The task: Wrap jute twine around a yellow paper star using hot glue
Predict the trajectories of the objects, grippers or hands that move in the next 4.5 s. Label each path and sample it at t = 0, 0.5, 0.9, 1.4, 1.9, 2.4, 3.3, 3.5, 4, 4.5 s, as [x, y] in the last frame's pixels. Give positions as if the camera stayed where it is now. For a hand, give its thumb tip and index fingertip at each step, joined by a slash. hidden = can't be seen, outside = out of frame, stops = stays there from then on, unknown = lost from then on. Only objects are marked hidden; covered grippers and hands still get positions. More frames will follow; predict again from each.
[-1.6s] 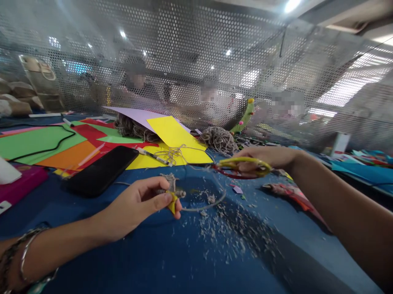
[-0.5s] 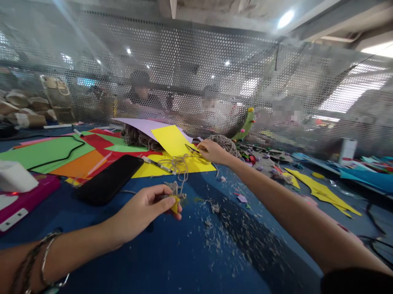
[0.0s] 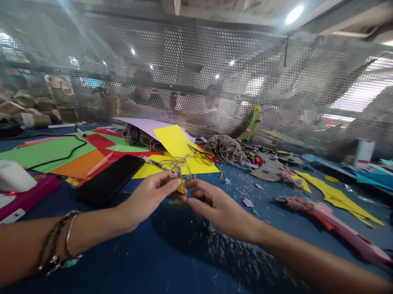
yellow paper star partly wrapped in twine: [181, 185] [178, 186] [184, 203] [185, 200] [182, 195] [186, 205] [185, 204] [186, 206] [184, 200] [181, 194]
strand of jute twine: [189, 171] [197, 176] [187, 180] [188, 180] [202, 181] [189, 180] [189, 182] [188, 182] [188, 180] [199, 184]
left hand: [184, 180]/[182, 186] [181, 184]/[179, 191] [189, 202]/[184, 210] [187, 199]/[185, 207] [184, 194]/[179, 203] [189, 204]/[183, 213] [188, 204]/[180, 212] [188, 206]/[182, 213] [186, 198]/[181, 207] [183, 194]/[178, 202]
right hand: [186, 200]/[181, 196] [191, 202]/[189, 210] [189, 191]/[189, 198] [189, 187]/[192, 195] [189, 211]/[188, 213] [188, 197]/[191, 201] [191, 201]/[192, 205] [186, 199]/[193, 206] [186, 196]/[191, 207] [189, 207]/[188, 213]

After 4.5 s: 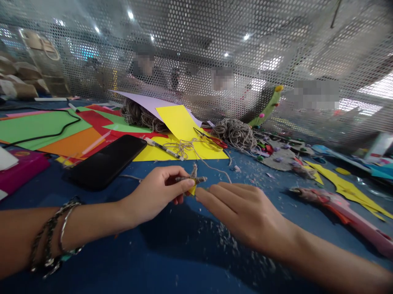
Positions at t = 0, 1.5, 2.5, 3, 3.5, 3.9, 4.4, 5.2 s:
yellow paper star partly wrapped in twine: [193, 182] [194, 189] [194, 190] [187, 176] [188, 175] [194, 186] [185, 168] [199, 188]
strand of jute twine: [218, 171] [204, 167] [202, 173] [208, 184] [221, 179] [231, 161] [250, 160] [216, 175]
left hand: [196, 182]/[190, 190] [200, 186]/[190, 189] [201, 187]/[192, 190] [189, 167]/[185, 180] [190, 169]/[184, 182] [197, 177]/[189, 187] [185, 161]/[181, 174] [202, 183]/[195, 185]
right hand: [207, 199]/[201, 203] [198, 190]/[203, 197] [210, 179]/[197, 170] [219, 189]/[228, 199] [234, 177]/[240, 189] [256, 143]/[261, 153] [289, 151]/[299, 168] [223, 185]/[207, 169]

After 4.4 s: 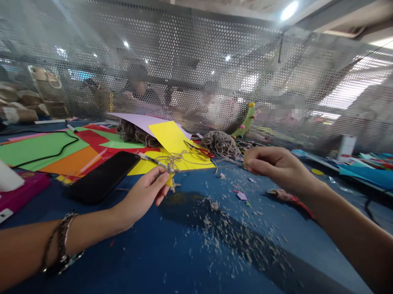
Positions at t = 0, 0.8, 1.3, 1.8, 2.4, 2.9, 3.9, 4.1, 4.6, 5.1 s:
yellow paper star partly wrapped in twine: [170, 177] [182, 194] [183, 203] [181, 194] [176, 192] [178, 196] [174, 187] stops
strand of jute twine: [221, 167] [196, 182] [194, 193] [192, 208] [191, 201] [199, 182] [199, 176] [199, 176] [201, 177] [203, 175]
left hand: [170, 172]/[167, 183] [183, 189]/[179, 192] [186, 200]/[179, 203] [183, 189]/[180, 197] [180, 185]/[174, 194] [183, 190]/[174, 200] [176, 182]/[168, 192] stops
right hand: [245, 159]/[254, 171] [200, 189]/[189, 177] [196, 185]/[201, 195] [200, 217]/[206, 230] [200, 210]/[208, 215] [207, 178]/[214, 186] [213, 173]/[221, 180] [213, 173]/[223, 179] [218, 173]/[228, 178] [223, 170]/[235, 176]

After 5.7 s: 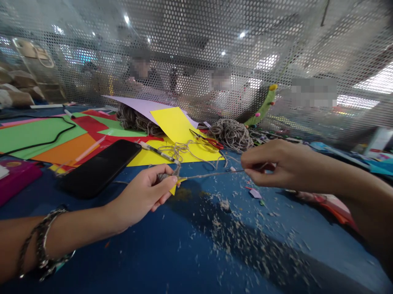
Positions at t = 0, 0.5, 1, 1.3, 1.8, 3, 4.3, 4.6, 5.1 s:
yellow paper star partly wrapped in twine: [176, 183] [182, 195] [183, 202] [184, 208] [189, 223] [178, 203] [176, 214] [177, 221] [180, 227]
strand of jute twine: [216, 173] [212, 195] [214, 170] [215, 170] [226, 215] [220, 202] stops
pink hot glue gun: [329, 206] [329, 206] [329, 206] [329, 206] [329, 206] [281, 173] [221, 178] [221, 178] [291, 162]
left hand: [178, 177]/[171, 185] [185, 190]/[177, 200] [191, 204]/[181, 210] [193, 206]/[181, 217] [188, 223]/[192, 229] [170, 200]/[167, 196] [166, 216]/[166, 206] [162, 220]/[167, 210] [172, 222]/[167, 211]
right hand: [248, 173]/[267, 176] [194, 206]/[187, 191] [195, 206]/[203, 218] [202, 211]/[205, 216] [244, 220]/[244, 226] [289, 193]/[289, 173] [236, 193]/[235, 172] [238, 195]/[236, 172] [289, 172]/[300, 169]

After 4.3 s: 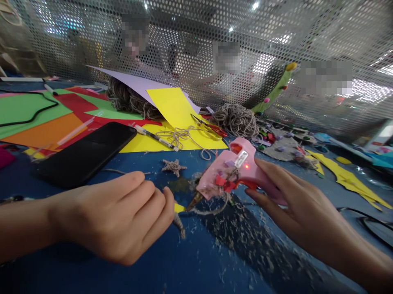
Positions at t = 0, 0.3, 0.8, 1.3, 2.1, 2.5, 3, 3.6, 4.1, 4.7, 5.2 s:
yellow paper star partly wrapped in twine: [177, 212] [178, 219] [182, 225] [182, 222] [182, 217] [182, 214] [183, 229] [181, 238] [181, 220] [178, 189] [183, 206]
strand of jute twine: [215, 211] [215, 211] [215, 211] [215, 211] [222, 181] [223, 184] [211, 179] [217, 175] stops
pink hot glue gun: [236, 170] [237, 171] [320, 153] [333, 203] stops
left hand: [165, 215]/[165, 200] [159, 220]/[167, 204] [172, 221]/[166, 206] unknown
right hand: [247, 187]/[246, 162] [248, 189]/[247, 162] [305, 163]/[317, 160] [333, 190]/[336, 191] [197, 228]/[196, 223] [208, 233]/[206, 234] [189, 224]/[190, 226] [190, 216]/[190, 221] [192, 218]/[194, 226] [191, 219]/[194, 224] [198, 220]/[203, 222]

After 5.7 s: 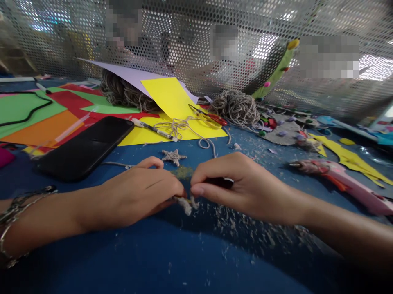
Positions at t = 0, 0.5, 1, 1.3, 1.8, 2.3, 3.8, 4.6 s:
yellow paper star partly wrapped in twine: [185, 203] [180, 174] [177, 169] [180, 174] [186, 193] [179, 171] [186, 194] [173, 165]
strand of jute twine: [213, 150] [213, 151] [213, 154] [214, 151] [195, 182] [211, 147] [196, 174] [181, 179]
left hand: [171, 192]/[176, 202] [173, 179]/[174, 189] [174, 171]/[168, 187] [177, 179]/[166, 193] [180, 192]/[176, 207] [177, 175]/[177, 187] [183, 194]/[183, 210] [178, 166]/[168, 177]
right hand: [193, 189]/[195, 198] [192, 188]/[191, 199] [194, 194]/[191, 197] [201, 193]/[196, 194] [200, 174]/[197, 181] [192, 180]/[190, 186] [199, 159]/[202, 170] [192, 193]/[190, 197]

